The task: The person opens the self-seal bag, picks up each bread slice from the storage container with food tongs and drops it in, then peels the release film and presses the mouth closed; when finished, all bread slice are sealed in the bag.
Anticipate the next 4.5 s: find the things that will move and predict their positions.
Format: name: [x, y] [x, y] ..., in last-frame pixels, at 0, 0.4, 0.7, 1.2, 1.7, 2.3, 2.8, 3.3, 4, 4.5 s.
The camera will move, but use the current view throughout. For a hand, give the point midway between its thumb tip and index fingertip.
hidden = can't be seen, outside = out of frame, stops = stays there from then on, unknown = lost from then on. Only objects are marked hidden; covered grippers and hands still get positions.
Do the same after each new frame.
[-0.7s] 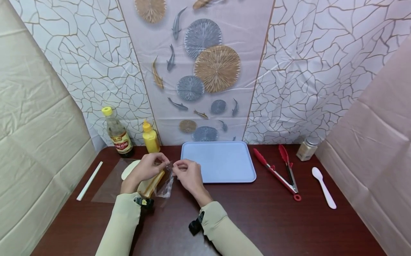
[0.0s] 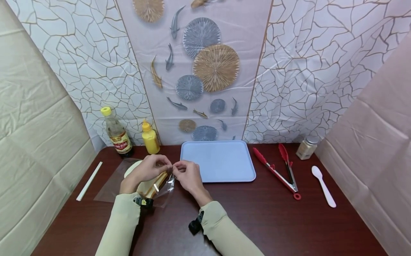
clear self-seal bag with bread slices: [140, 182] [140, 182] [138, 184] [138, 182] [138, 181] [137, 180] [139, 179] [139, 179] [146, 175] [150, 173]
thin clear release film strip: [172, 181] [172, 183] [170, 183] [170, 182] [191, 188] [206, 192] [215, 191] [217, 190] [221, 191] [221, 191]
left hand: [175, 166] [173, 165] [169, 162] [169, 163] [168, 162] [167, 161] [167, 157] [167, 153] [166, 145] [165, 142]
right hand: [178, 167] [178, 170] [177, 170] [188, 178] [220, 184] [235, 185] [244, 188] [245, 185] [184, 197] [176, 180]

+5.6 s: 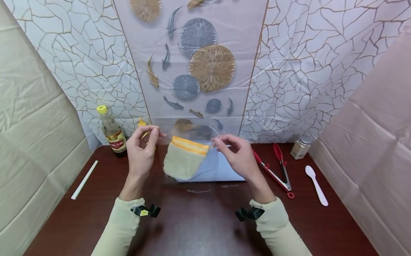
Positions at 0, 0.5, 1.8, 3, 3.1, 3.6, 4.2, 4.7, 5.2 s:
clear self-seal bag with bread slices: [187, 158] [193, 161] [200, 163] [203, 163] [203, 165] [202, 167] [202, 169] [201, 169] [197, 166]
left hand: [163, 129] [174, 132] [168, 130] [177, 136] [177, 138] [175, 145] [177, 146] [181, 146] [175, 141]
right hand: [218, 142] [220, 142] [237, 130] [238, 135] [239, 136] [241, 139] [243, 140] [237, 144] [233, 143]

